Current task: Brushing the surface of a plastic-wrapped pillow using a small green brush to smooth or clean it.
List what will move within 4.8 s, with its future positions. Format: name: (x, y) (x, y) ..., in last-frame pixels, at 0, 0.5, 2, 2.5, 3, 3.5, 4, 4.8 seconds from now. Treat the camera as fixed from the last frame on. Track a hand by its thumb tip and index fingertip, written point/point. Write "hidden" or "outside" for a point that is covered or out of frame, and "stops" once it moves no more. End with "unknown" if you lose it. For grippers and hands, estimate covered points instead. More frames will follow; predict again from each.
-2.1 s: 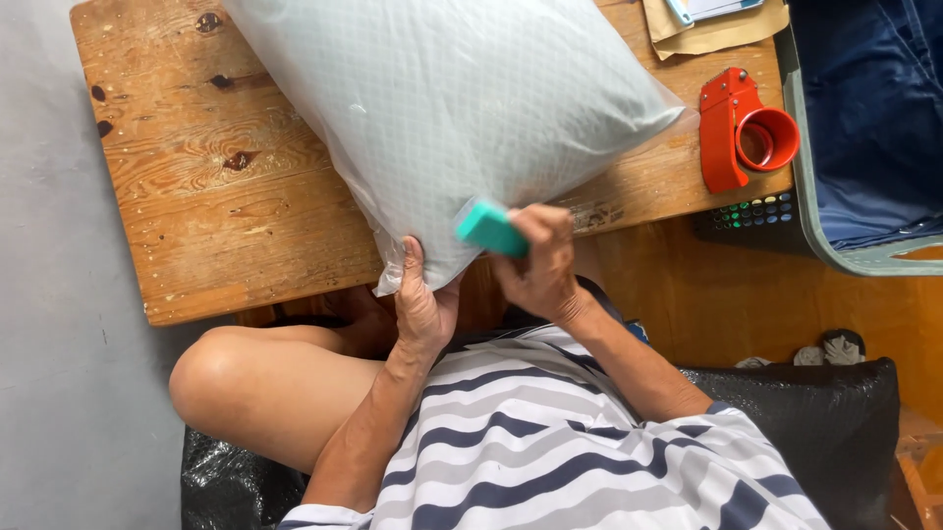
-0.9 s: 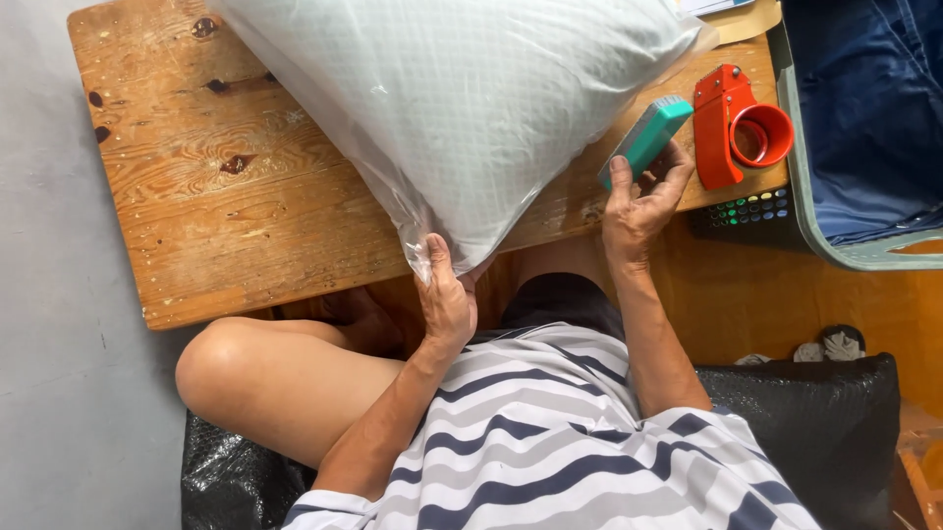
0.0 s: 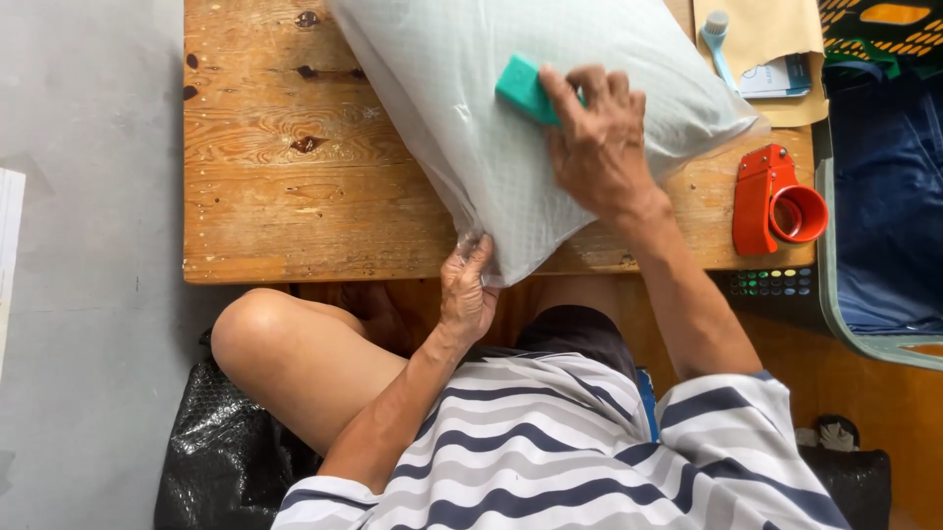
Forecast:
small green brush: (530, 91) (517, 131) (488, 218) (384, 78) (548, 333) (585, 98) (577, 103) (403, 67)
left hand: (489, 241)/(488, 224) (481, 247)/(476, 224) (431, 119)/(414, 119) (412, 118)/(420, 126) (398, 135)/(407, 143) (478, 206)/(459, 203) (508, 223)/(520, 211) (443, 142)/(454, 135)
right hand: (557, 114)/(546, 70) (550, 161)/(518, 114) (518, 236)/(477, 209) (418, 92)/(383, 58) (585, 335)/(552, 317) (588, 125)/(603, 80) (581, 130)/(602, 82) (448, 83)/(406, 50)

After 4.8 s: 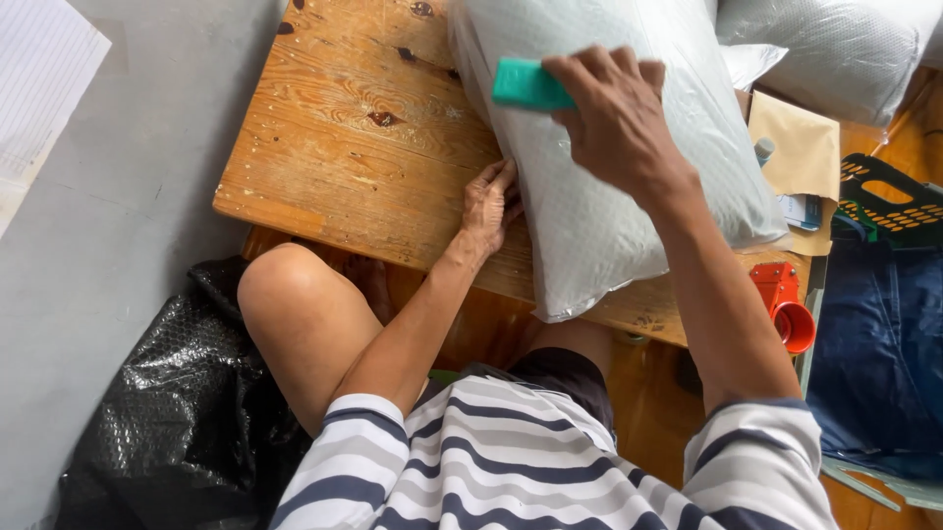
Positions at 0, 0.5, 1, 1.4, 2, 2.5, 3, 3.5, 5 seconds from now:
plastic-wrapped white pillow: (619, 140) (609, 129) (617, 148) (621, 153) (621, 152) (595, 138) (596, 132) (615, 144) (609, 134)
small green brush: (533, 85) (523, 203) (501, 150) (520, 362) (542, 395) (633, 87) (551, 260) (721, 200) (545, 43)
left hand: (514, 162)/(519, 159) (495, 168)/(505, 166) (473, 141)/(482, 148) (482, 147)/(491, 153) (490, 164)/(501, 172) (497, 172)/(494, 179) (520, 183)/(513, 185) (559, 210)/(549, 210) (482, 146)/(477, 149)
right hand: (564, 113)/(545, 72) (554, 197)/(548, 202) (555, 162)/(531, 151) (550, 364)/(524, 355) (580, 391)/(557, 379) (639, 135)/(654, 76) (565, 282)/(556, 240) (711, 228)/(742, 197) (556, 76)/(573, 42)

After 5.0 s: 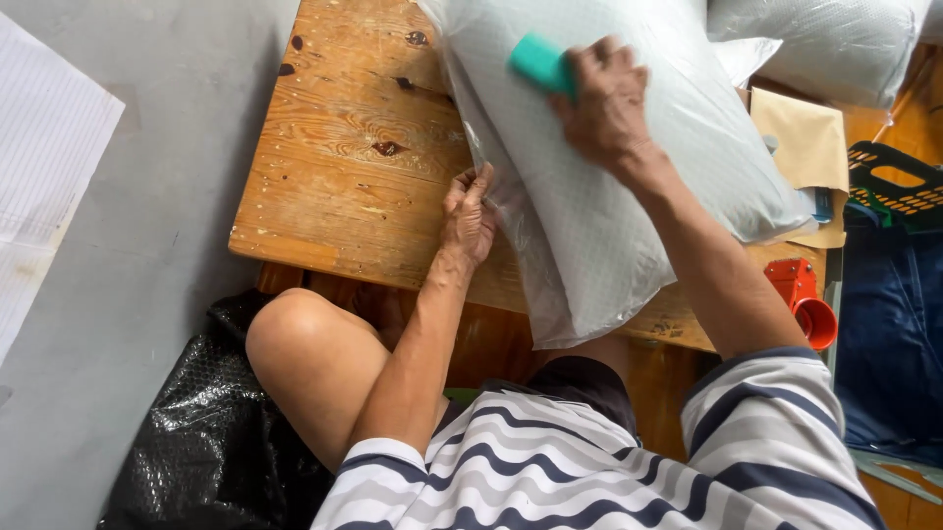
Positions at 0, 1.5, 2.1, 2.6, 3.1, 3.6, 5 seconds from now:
plastic-wrapped white pillow: (611, 147) (620, 175) (611, 143) (601, 147) (604, 137) (594, 121) (619, 139)
small green brush: (542, 65) (726, 260) (666, 294) (774, 238) (767, 211) (718, 220) (710, 164)
left hand: (487, 168)/(482, 171) (518, 192)/(511, 196) (587, 286)/(570, 277) (529, 263)/(538, 253) (560, 260)/(564, 250) (615, 254)/(586, 229) (535, 294)/(577, 263)
right hand: (555, 96)/(570, 62) (718, 289)/(739, 260) (626, 296)/(647, 296) (729, 231)/(761, 246) (733, 205)/(747, 218) (692, 219)/(682, 232) (702, 174)/(716, 150)

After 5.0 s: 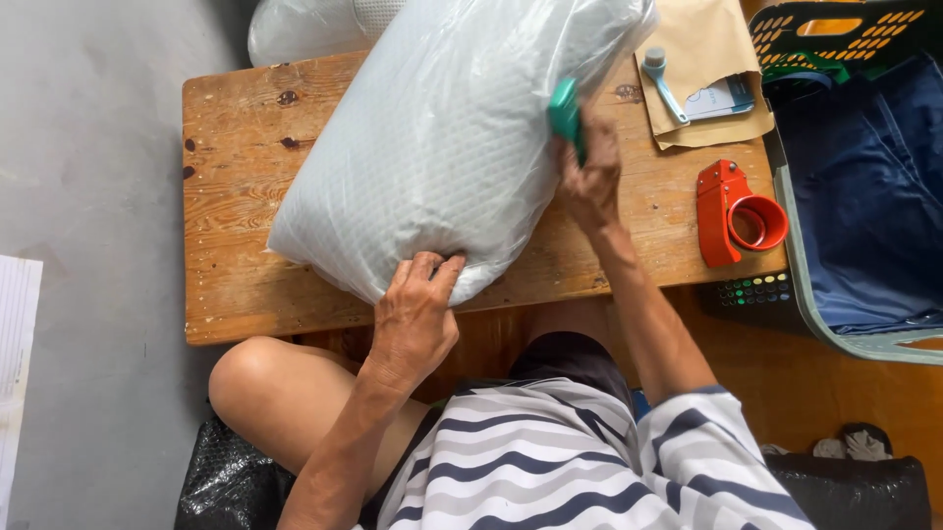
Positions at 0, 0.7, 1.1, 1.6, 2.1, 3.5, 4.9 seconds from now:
plastic-wrapped white pillow: (449, 135) (332, 141) (300, 170) (323, 200) (315, 213) (323, 205) (340, 195)
small green brush: (566, 118) (523, 188) (447, 212) (412, 286) (380, 87) (419, 83) (349, 320)
left hand: (431, 307)/(460, 264) (270, 265)/(239, 232) (227, 300)/(239, 281) (233, 311)/(241, 313) (340, 316)/(274, 323) (329, 316)/(279, 314) (337, 224)/(305, 167)
right hand: (562, 131)/(567, 102) (524, 205)/(528, 171) (441, 226)/(451, 211) (411, 312)/(414, 261) (388, 103)/(373, 70) (432, 93)/(426, 51) (362, 333)/(357, 301)

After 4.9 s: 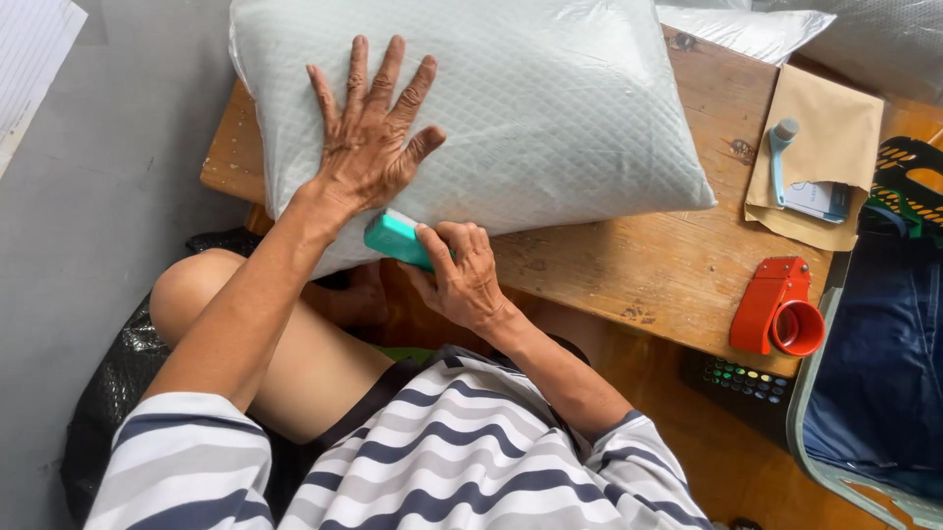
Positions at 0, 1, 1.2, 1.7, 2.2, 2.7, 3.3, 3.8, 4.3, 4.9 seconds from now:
plastic-wrapped white pillow: (457, 110) (474, 110) (480, 104) (471, 100) (476, 92) (460, 91) stops
small green brush: (401, 241) (446, 193) (457, 162) (716, 131) (399, 124) (664, 88) (373, 67) outside (644, 13) (459, 51)
left hand: (442, 139)/(433, 62) (428, 89)/(412, 17) (425, 97)/(408, 28) (438, 110)/(406, 26) (322, 83)/(309, 5) (426, 112)/(384, 30) (414, 128)/(342, 20) (440, 159)/(342, 26) (440, 155)/(342, 22) (418, 190)/(349, 15)
right hand: (405, 259)/(420, 227) (439, 208)/(428, 187) (461, 193)/(438, 161) (708, 147)/(738, 121) (408, 158)/(374, 106) (668, 97)/(677, 80) (374, 93)/(349, 47) (563, 8)/outside (648, 22)/(659, 3) (453, 93)/(446, 31)

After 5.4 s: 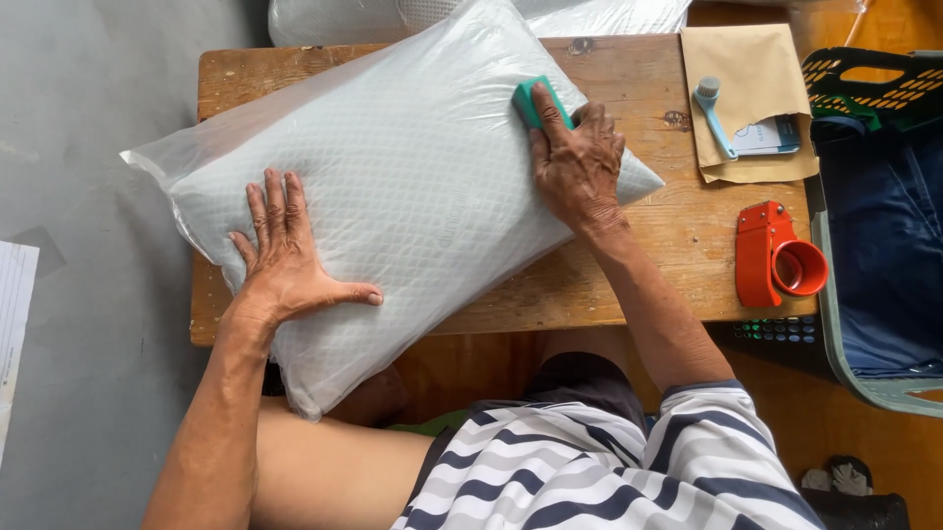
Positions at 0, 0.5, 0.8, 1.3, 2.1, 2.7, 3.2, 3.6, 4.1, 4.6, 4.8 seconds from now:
plastic-wrapped white pillow: (395, 194) (396, 197) (398, 192) (385, 204) (412, 196) (409, 195) (410, 194) (398, 197) (429, 213) (424, 216) (416, 216)
small green brush: (541, 106) (606, 121) (442, 213) (566, 152) (421, 312) (669, 180) (537, 229) (649, 115) (664, 163) (355, 163) (441, 81)
left hand: (383, 299)/(286, 172) (382, 305)/(291, 176) (380, 310)/(291, 176) (381, 310)/(290, 176) (410, 319)/(351, 179) (401, 330)/(347, 183) (403, 327)/(347, 183) (255, 180)/(142, 176) (334, 234)/(194, 209) (422, 260)/(308, 165) (423, 260)/(304, 164)
right hand: (533, 131)/(540, 81) (610, 123)/(608, 110) (446, 244)/(455, 203) (558, 168)/(575, 131) (420, 320)/(404, 323) (660, 185)/(712, 163) (532, 241)/(533, 224) (647, 128)/(685, 90) (660, 179)/(685, 142) (373, 192)/(319, 156) (432, 108)/(420, 68)

